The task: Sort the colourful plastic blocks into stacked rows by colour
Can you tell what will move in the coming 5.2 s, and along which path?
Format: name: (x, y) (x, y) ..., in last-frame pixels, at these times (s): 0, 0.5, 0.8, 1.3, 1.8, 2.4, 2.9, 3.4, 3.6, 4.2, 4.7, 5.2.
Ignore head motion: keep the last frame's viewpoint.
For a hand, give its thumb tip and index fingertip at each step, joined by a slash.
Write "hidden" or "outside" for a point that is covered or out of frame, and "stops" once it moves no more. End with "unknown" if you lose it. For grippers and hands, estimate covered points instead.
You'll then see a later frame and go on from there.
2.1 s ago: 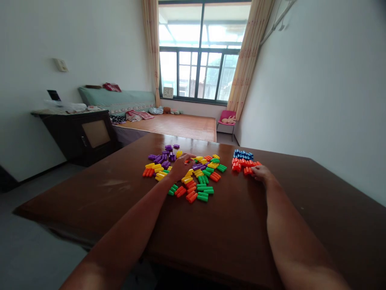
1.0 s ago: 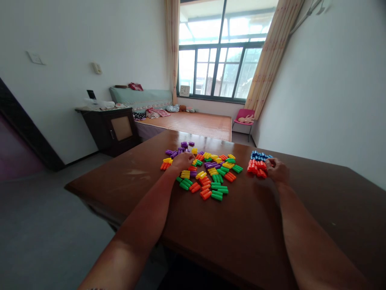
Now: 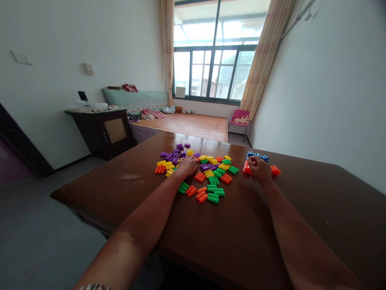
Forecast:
orange plastic block: (226, 179) (226, 174) (245, 160) (268, 177) (269, 174) (265, 177) stops
orange plastic block: hidden hidden hidden hidden hidden hidden hidden (195, 163) (195, 164) (210, 165) (260, 164) (274, 170)
left hand: (198, 166)/(199, 162) (194, 167)/(197, 164) (194, 167)/(197, 163) (194, 167)/(197, 163) (194, 168)/(197, 163) (194, 161)/(195, 159) (173, 159)/(172, 155) (197, 163)/(197, 162) (196, 165)/(198, 162) (205, 164)/(210, 161) (200, 163)/(205, 160) (198, 163)/(203, 163)
right hand: (247, 160)/(247, 161) (226, 182)/(225, 174) (245, 165)/(242, 157) (268, 175)/(266, 173) (260, 177)/(267, 176) (259, 167)/(265, 170) (262, 163)/(262, 165) (251, 162)/(253, 165) (249, 163)/(251, 165) (215, 168)/(213, 161) (261, 161)/(262, 162) (267, 171)/(271, 174)

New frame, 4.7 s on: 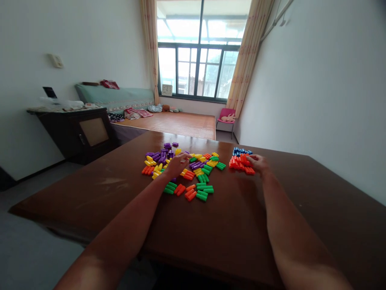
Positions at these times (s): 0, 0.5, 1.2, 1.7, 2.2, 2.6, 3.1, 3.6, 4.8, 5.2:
orange plastic block: (245, 160) (257, 164) (255, 165) (255, 165) hidden hidden hidden hidden hidden hidden
orange plastic block: (189, 175) (189, 175) (189, 175) (189, 175) (189, 175) (195, 164) (245, 150) (257, 169) hidden (255, 171)
orange plastic block: (191, 195) (191, 195) (191, 195) (191, 195) (191, 195) (191, 195) (191, 195) (191, 195) (195, 176) (200, 165)
left hand: (188, 162)/(192, 159) (186, 162)/(191, 161) (184, 158)/(188, 158) (171, 165)/(173, 165) (187, 181)/(192, 173) (194, 168)/(193, 163) (194, 169)/(197, 166) (191, 166)/(194, 165) (192, 180)/(194, 175) (199, 170)/(197, 165)
right hand: (245, 157)/(247, 157) (251, 165)/(254, 168) (248, 169)/(252, 167) (254, 162)/(254, 162) (237, 155)/(236, 154) (198, 168)/(197, 164) (247, 151)/(248, 150) (259, 165)/(262, 169) (242, 152)/(242, 152) (200, 169)/(199, 167)

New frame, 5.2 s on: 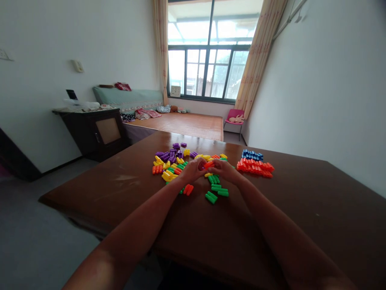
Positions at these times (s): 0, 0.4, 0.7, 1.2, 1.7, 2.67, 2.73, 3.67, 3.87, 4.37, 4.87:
orange plastic block: (209, 165) (247, 154) (269, 170) (267, 170) hidden hidden hidden hidden hidden hidden hidden
orange plastic block: (188, 190) (188, 190) (188, 190) (188, 190) (188, 190) (206, 170) (207, 169) (264, 174) (274, 174) stops
left hand: (208, 171)/(206, 166) (205, 175)/(206, 172) (204, 178)/(206, 174) (199, 173)/(202, 170) (191, 165)/(191, 166) (206, 168)/(204, 167) (208, 167)/(205, 167) (208, 171)/(208, 170) (206, 168)/(206, 167) (177, 157)/(177, 156) (180, 171)/(181, 168)
right hand: (209, 170)/(208, 167) (248, 155)/(247, 151) (271, 167)/(272, 166) (271, 165)/(270, 166) (260, 158)/(260, 159) (223, 165)/(222, 163) (217, 172)/(215, 167) unknown

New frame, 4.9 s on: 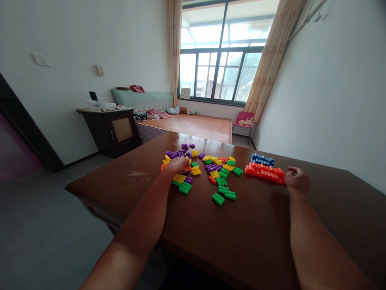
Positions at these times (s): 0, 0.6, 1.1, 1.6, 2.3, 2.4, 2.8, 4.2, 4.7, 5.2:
orange plastic block: (188, 166) (202, 155) (223, 160) (286, 179) (285, 179) (283, 178) (282, 177) hidden hidden hidden
orange plastic block: (224, 160) (224, 160) (224, 160) (224, 160) (224, 160) (224, 160) (224, 160) (216, 168) (275, 169) hidden
left hand: (188, 171)/(189, 168) (201, 157)/(200, 155) (216, 169)/(215, 165) (216, 171)/(216, 169) (213, 166)/(213, 165) (211, 165)/(211, 164) (212, 159)/(214, 157) (217, 173)/(220, 163) (174, 151)/(178, 148) (174, 155)/(177, 152)
right hand: (291, 173)/(288, 169) (267, 158)/(263, 155) (224, 164)/(221, 162) (288, 175)/(291, 179) (289, 177)/(289, 180) (289, 178)/(289, 180) (295, 174)/(293, 170) (224, 165)/(220, 162) (267, 166)/(269, 165) (258, 164)/(259, 163)

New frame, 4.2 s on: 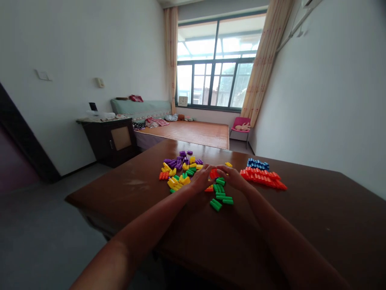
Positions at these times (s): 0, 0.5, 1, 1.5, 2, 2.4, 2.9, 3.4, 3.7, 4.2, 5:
orange plastic block: (213, 174) (270, 173) hidden hidden hidden hidden hidden hidden hidden hidden hidden
orange plastic block: (209, 189) (209, 189) (209, 189) (209, 189) (216, 177) (282, 180) (280, 180) hidden hidden hidden hidden
orange plastic block: (164, 176) (163, 178) (163, 179) (162, 181) (165, 182) (167, 174) (205, 166) (248, 169) (250, 171) (245, 174) (245, 174)
green plastic block: (216, 205) (216, 205) (216, 205) (216, 205) (216, 205) (216, 205) (216, 205) (216, 205) (216, 205) (216, 205) (210, 193)
left hand: (215, 179)/(216, 169) (173, 159)/(177, 155) (172, 163)/(175, 160) (170, 168)/(164, 168) (172, 181)/(176, 170) (169, 177)/(170, 172) (207, 171)/(208, 163) (250, 174)/(246, 166) (251, 176)/(247, 167) (236, 179)/(234, 170) (210, 202)/(220, 202)
right hand: (221, 171)/(217, 168) (262, 171)/(265, 169) (254, 169)/(254, 168) (209, 190)/(207, 186) (217, 179)/(216, 177) (277, 177)/(278, 177) (283, 178)/(279, 176) (278, 175)/(274, 172) (276, 174)/(272, 172) (275, 174)/(270, 172) (259, 177)/(257, 175)

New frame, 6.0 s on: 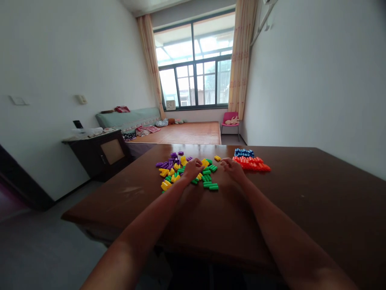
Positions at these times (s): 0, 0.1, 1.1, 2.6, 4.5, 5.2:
yellow plastic block: (205, 163) (214, 165) (234, 173) (226, 174) stops
yellow plastic block: hidden hidden (165, 173) (246, 173) (235, 175) (235, 175)
left hand: (203, 167)/(201, 166) (212, 170)/(211, 169) (161, 169)/(164, 166) (178, 166)/(179, 164) (174, 172)/(175, 171) (177, 173)/(178, 166)
right hand: (222, 164)/(220, 163) (213, 165)/(211, 163) (233, 174)/(234, 170) (244, 173)/(245, 170) unknown

